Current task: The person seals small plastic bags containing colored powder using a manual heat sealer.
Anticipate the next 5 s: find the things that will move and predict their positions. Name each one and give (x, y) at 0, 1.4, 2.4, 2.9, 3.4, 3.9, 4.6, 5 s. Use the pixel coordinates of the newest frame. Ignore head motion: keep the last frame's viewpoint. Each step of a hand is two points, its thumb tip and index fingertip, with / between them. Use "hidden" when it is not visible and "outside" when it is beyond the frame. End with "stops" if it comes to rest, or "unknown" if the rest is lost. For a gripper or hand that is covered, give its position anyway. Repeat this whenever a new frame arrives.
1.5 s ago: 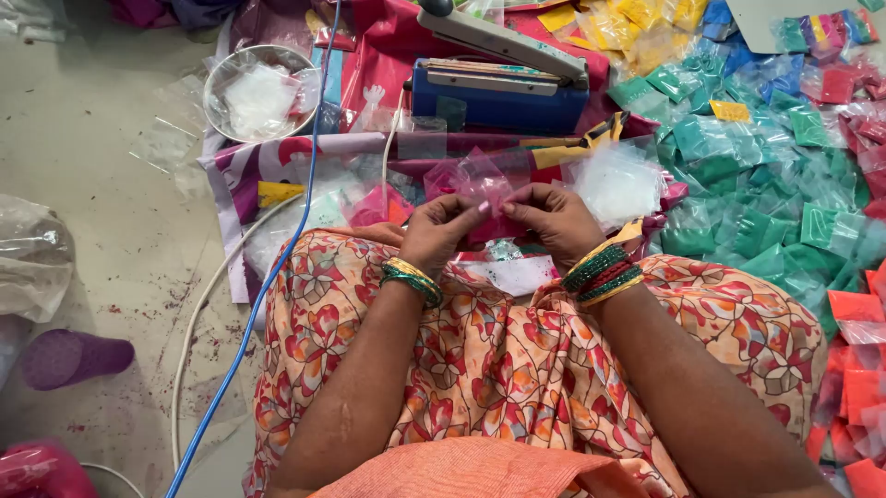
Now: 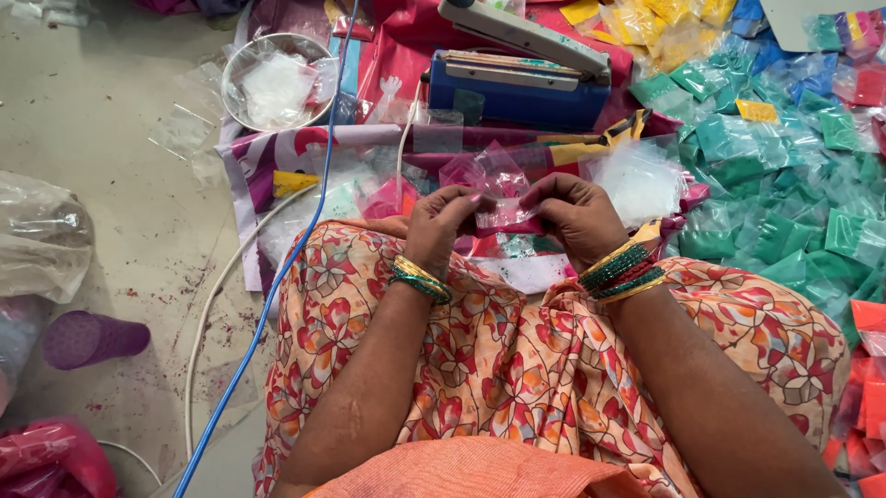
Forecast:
small clear pouch of magenta powder: (504, 210) (504, 211) (502, 206) (501, 202) (513, 170) (504, 140) (521, 130) (523, 130)
blue heat sealer with grey lever: (518, 80) (518, 80) (518, 80) (518, 80) (518, 80) (523, 96) (519, 105) (519, 109)
left hand: (474, 198)/(484, 196) (494, 205)/(494, 204) (492, 205)/(487, 189) (489, 206)/(489, 203) (465, 139)/(441, 112) (477, 36)/(468, 5) (486, 47)/(453, 37) (482, 53)/(448, 43)
right hand: (538, 206)/(533, 195) (516, 206)/(516, 201) (519, 196)/(513, 198) (518, 205)/(507, 202) (521, 174)/(517, 170) (509, 140)/(507, 140) (520, 129)/(527, 127) (523, 131)/(532, 130)

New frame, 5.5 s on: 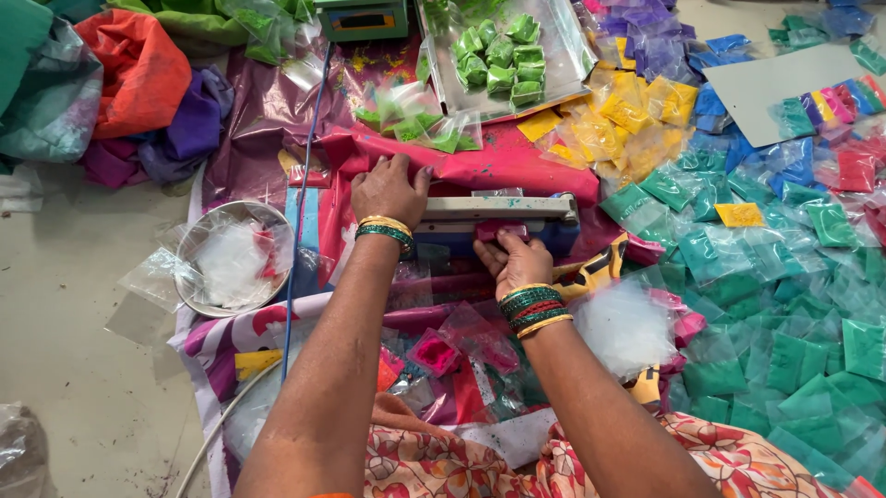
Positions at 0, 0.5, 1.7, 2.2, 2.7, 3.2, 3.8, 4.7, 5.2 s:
small clear pouch of magenta powder: (501, 228) (498, 225) (497, 233) (489, 230) (461, 247) (450, 339) (476, 373) (481, 348) (480, 348)
left hand: (426, 169)/(404, 167) (421, 164)/(398, 166) (327, 451)/(280, 425) (349, 460)/(317, 434) (350, 449)/(319, 422) (376, 447)/(352, 433) (459, 363)/(460, 355) (455, 349)/(455, 337) (469, 358)/(463, 338)
right hand: (502, 232)/(511, 230) (526, 241)/(506, 248) (503, 231)/(504, 237) (498, 230)/(497, 233) (473, 249)/(474, 238) (473, 342)/(470, 332) (493, 380)/(490, 369) (480, 365)/(477, 352) (488, 371)/(485, 350)

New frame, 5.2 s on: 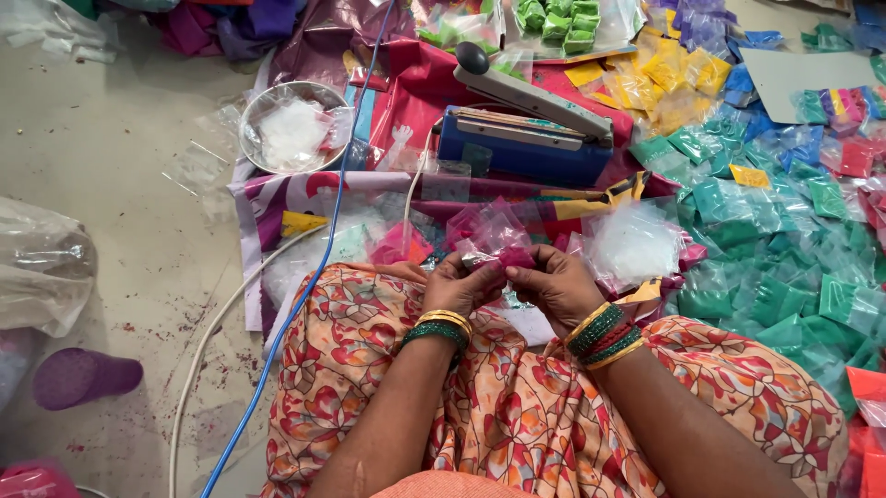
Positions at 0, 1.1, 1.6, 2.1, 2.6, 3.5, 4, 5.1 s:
small clear pouch of magenta powder: (507, 257) (563, 243) hidden hidden hidden hidden hidden hidden
small clear plastic pouch: (444, 181) (444, 181) (444, 181) (444, 181) (444, 181) (444, 181) (464, 172) (519, 233)
left hand: (496, 266)/(491, 252) (500, 281)/(495, 257) (555, 391)/(546, 378) (574, 424)/(543, 407) (557, 385)/(550, 360) (421, 187)/(414, 182) (456, 189)/(428, 177) (496, 234)/(483, 240)
right hand: (515, 268)/(513, 256) (593, 231)/(593, 227) unknown

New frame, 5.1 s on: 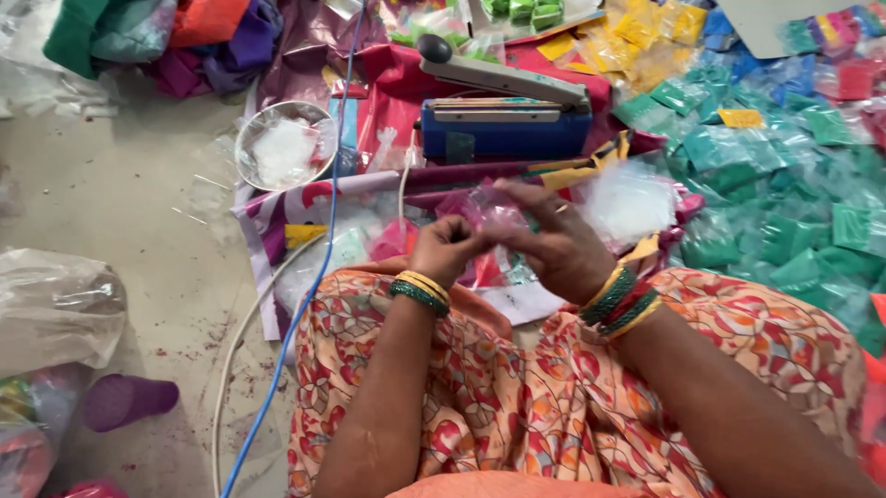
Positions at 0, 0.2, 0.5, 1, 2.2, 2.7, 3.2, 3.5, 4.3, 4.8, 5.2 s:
small clear plastic pouch: (487, 228) (497, 258) (499, 296) (505, 294) (386, 210) (426, 222) (404, 217) (436, 223) (479, 232) (485, 236) (495, 248)
long open clear bag of pink powder: (454, 208) (454, 208) (454, 208) (454, 208) (454, 208) (477, 232) (505, 213) (566, 181) (557, 187) (537, 184) (546, 196)
left hand: (486, 231)/(474, 238) (498, 257)/(483, 261) (497, 288)/(490, 280) (501, 306)/(493, 289) (444, 242)/(429, 187) (478, 243)/(453, 194) (435, 224)/(435, 181) (466, 234)/(461, 192) (502, 273)/(504, 227) (508, 278)/(515, 234) (508, 288)/(519, 246)
right hand: (520, 239)/(490, 225) (519, 269)/(512, 258) (516, 345)/(512, 332) (524, 329)/(517, 326) (505, 280)/(503, 255) (477, 260)/(491, 243) (533, 220)/(534, 214) (600, 170)/(584, 168) (590, 190)/(582, 174) (571, 208)/(576, 171) (577, 222)/(589, 177)

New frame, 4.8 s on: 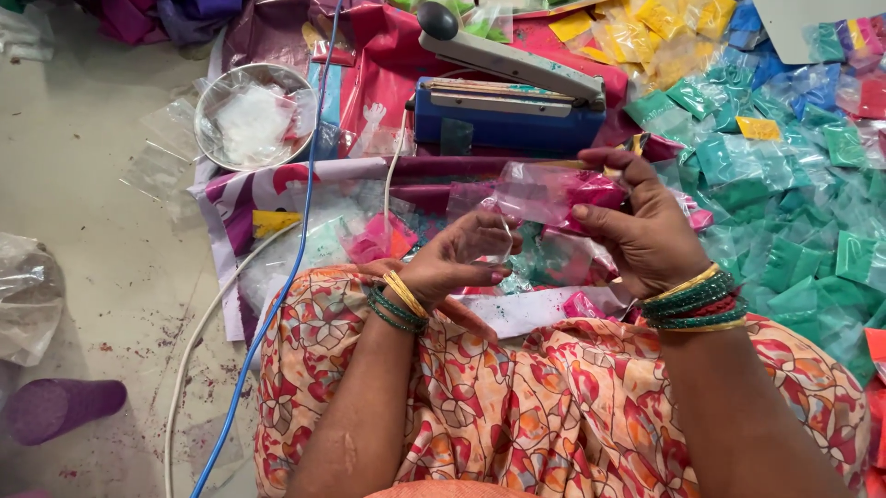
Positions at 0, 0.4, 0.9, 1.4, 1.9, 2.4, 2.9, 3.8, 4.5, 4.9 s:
small clear plastic pouch: (486, 239) (493, 250) (485, 252) (485, 256) (489, 255) (486, 249) (443, 200) (449, 210) (479, 202) (482, 206)
long open clear bag of pink powder: (565, 196) (577, 216) (564, 229) (549, 236) (532, 235) (555, 209) (518, 207) (473, 246) (457, 254) (457, 254)
left hand: (500, 276)/(510, 226) (499, 285)/(512, 239) (497, 285)/(514, 236) (501, 286)/(517, 237) (503, 286)/(523, 233) (496, 279)/(511, 229) (456, 224)/(464, 175) (432, 186)/(467, 170) (451, 197)/(486, 179) (459, 207)/(464, 202)
right hand: (579, 208)/(587, 165) (584, 223)/(601, 174) (578, 232)/(582, 189) (585, 236)/(570, 182) (575, 234)/(571, 175) (582, 213)/(592, 164) (533, 221)/(528, 189) (491, 249)/(488, 220) (503, 215)/(503, 203) (506, 209)/(508, 199)

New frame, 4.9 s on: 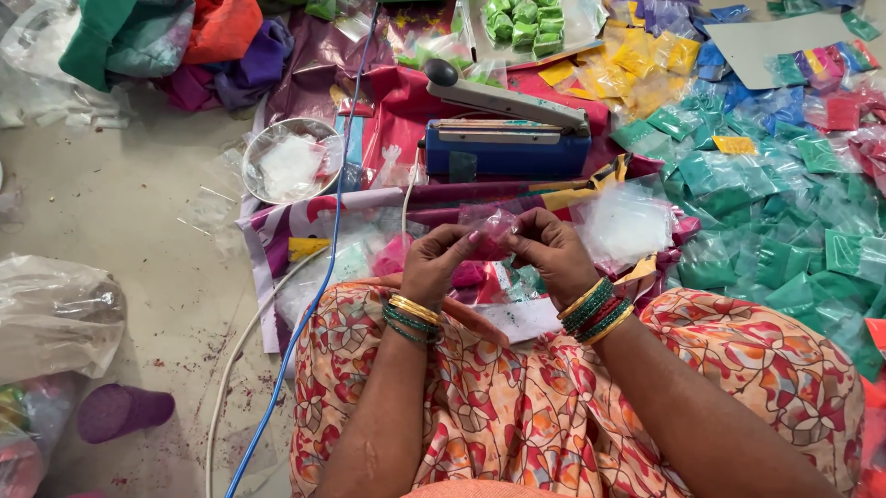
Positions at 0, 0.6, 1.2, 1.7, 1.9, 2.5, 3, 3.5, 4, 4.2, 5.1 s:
small clear plastic pouch: (490, 235) (492, 229) (497, 225) (500, 231) (509, 222) (500, 228) (498, 230) (491, 228) (484, 225) stops
long open clear bag of pink powder: (469, 274) (469, 274) (469, 274) (469, 274) (469, 274) (469, 274) (468, 269) (467, 260) stops
left hand: (470, 238)/(475, 233) (468, 227)/(475, 218) (490, 245)/(467, 201) (474, 237)/(469, 226) (447, 247)/(447, 235) (456, 250)/(450, 254) (469, 267)/(463, 245) stops
right hand: (511, 236)/(513, 227) (493, 256)/(485, 239) (510, 238)/(501, 227) (509, 239)/(506, 223) (520, 226)/(516, 216) (512, 232)/(512, 219) (513, 236)/(511, 222) (513, 239)/(507, 222) (510, 244)/(494, 222) stops

